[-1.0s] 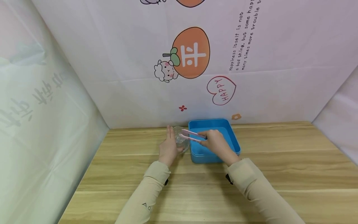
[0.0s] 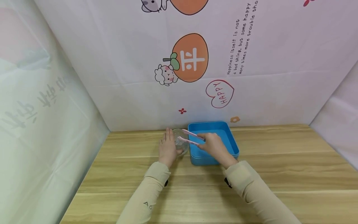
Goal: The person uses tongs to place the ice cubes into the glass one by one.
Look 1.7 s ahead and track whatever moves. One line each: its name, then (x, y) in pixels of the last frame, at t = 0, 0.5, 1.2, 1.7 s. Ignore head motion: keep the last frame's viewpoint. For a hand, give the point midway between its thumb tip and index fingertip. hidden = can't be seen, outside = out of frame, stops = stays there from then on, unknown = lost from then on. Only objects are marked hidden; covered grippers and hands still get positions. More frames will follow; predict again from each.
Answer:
pink plastic tongs: (192, 139) (198, 131) (240, 126) (250, 140)
right hand: (201, 141) (208, 134) (247, 132) (257, 151)

